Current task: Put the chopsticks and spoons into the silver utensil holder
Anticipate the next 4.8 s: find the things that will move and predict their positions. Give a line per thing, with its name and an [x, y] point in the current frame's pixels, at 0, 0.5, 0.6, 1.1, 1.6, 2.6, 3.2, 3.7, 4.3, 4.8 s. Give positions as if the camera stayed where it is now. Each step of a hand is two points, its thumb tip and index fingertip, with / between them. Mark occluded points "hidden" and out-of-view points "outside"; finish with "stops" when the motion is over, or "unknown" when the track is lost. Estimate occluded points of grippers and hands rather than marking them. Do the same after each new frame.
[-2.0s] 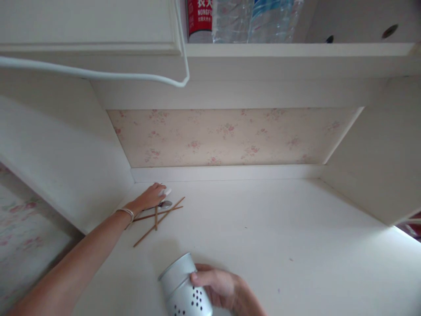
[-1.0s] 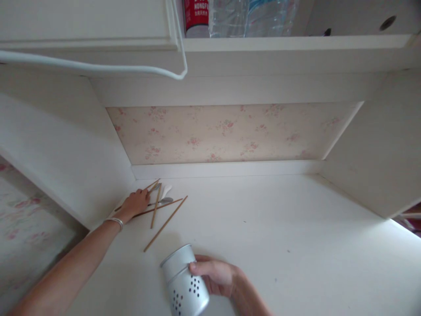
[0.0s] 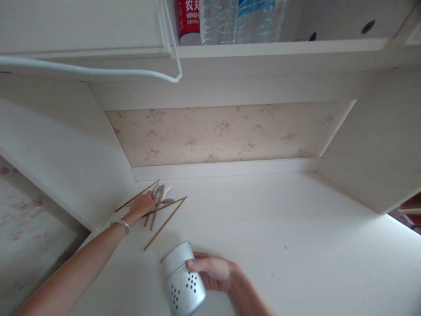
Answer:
silver perforated utensil holder: [183, 279] [182, 282] [182, 281] [181, 268] [195, 218] [184, 179] stops
wooden chopstick: [157, 208] [153, 196] [153, 194] [147, 195] [143, 204] stops
wooden chopstick: [149, 211] hidden hidden hidden [136, 204] [136, 204] hidden hidden hidden hidden
wooden chopstick: [166, 223] [165, 212] [166, 209] [157, 207] [154, 209] stops
wooden chopstick: [162, 207] [160, 207] [159, 205] [152, 205] [149, 207] stops
wooden chopstick: [146, 197] [135, 202] stops
long metal spoon: [160, 204] [156, 201] [153, 199] [150, 199] stops
left hand: [156, 195]/[154, 198] [169, 211]/[173, 205] [167, 207]/[171, 201] [160, 209]/[164, 202] [175, 253]/[179, 237] [170, 251]/[177, 239] [204, 239]/[209, 240] [202, 241]/[207, 243] stops
right hand: [190, 268]/[174, 267] [189, 269]/[174, 269] [189, 269]/[173, 269] [190, 270]/[179, 250] [193, 221]/[200, 207] [183, 195]/[198, 183] [192, 248]/[188, 248] [190, 255]/[185, 250] stops

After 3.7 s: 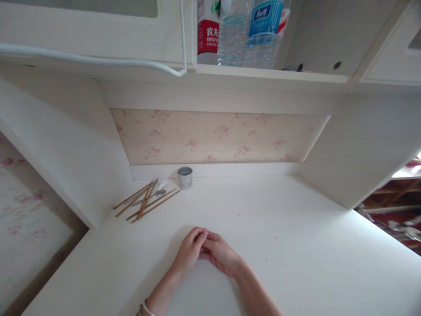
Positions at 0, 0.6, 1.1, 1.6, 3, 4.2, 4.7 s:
left hand: [206, 232]/[210, 234] [206, 232]/[209, 235] [205, 232]/[209, 235] [205, 233]/[209, 235] [206, 233]/[209, 236] [168, 197]/[163, 187] [169, 194]/[165, 185]
right hand: [197, 242]/[192, 240] [197, 243]/[193, 241] [197, 242]/[192, 240] [196, 243]/[191, 240] [196, 242]/[191, 241] [200, 233]/[197, 237] [202, 232]/[198, 235]

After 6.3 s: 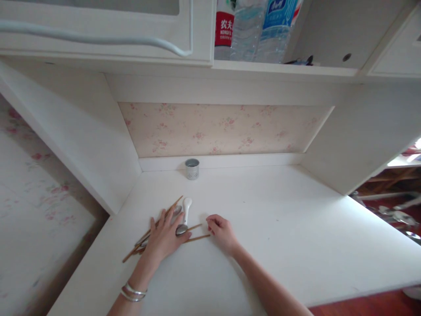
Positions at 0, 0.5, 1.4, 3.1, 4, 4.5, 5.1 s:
silver perforated utensil holder: [192, 169] [191, 168] [218, 192] [223, 214] stops
wooden chopstick: [154, 250] [154, 250] [154, 250] [182, 232] [222, 188] [223, 193] [222, 193]
left hand: [187, 233]/[183, 215] [193, 268]/[198, 261] [194, 271]/[198, 268] [186, 221]/[186, 231] [224, 192]/[223, 193] [224, 197]/[223, 197] [224, 196]/[223, 198]
right hand: [209, 219]/[206, 221] [190, 177]/[193, 166] [224, 195]/[222, 193] [241, 240]/[235, 241] stops

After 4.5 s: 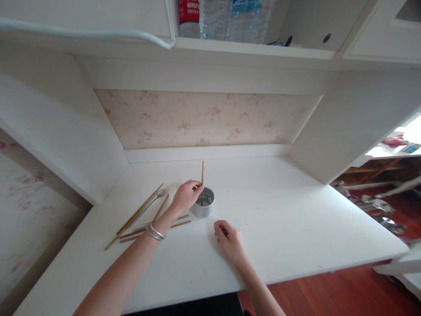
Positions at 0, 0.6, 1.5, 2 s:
left hand: [203, 186]/[204, 186] [203, 185]/[204, 187] [184, 249]/[175, 267] [179, 247]/[170, 266]
right hand: [217, 225]/[214, 229] [217, 225]/[214, 228] [195, 231]/[192, 234] [150, 214]/[156, 214]

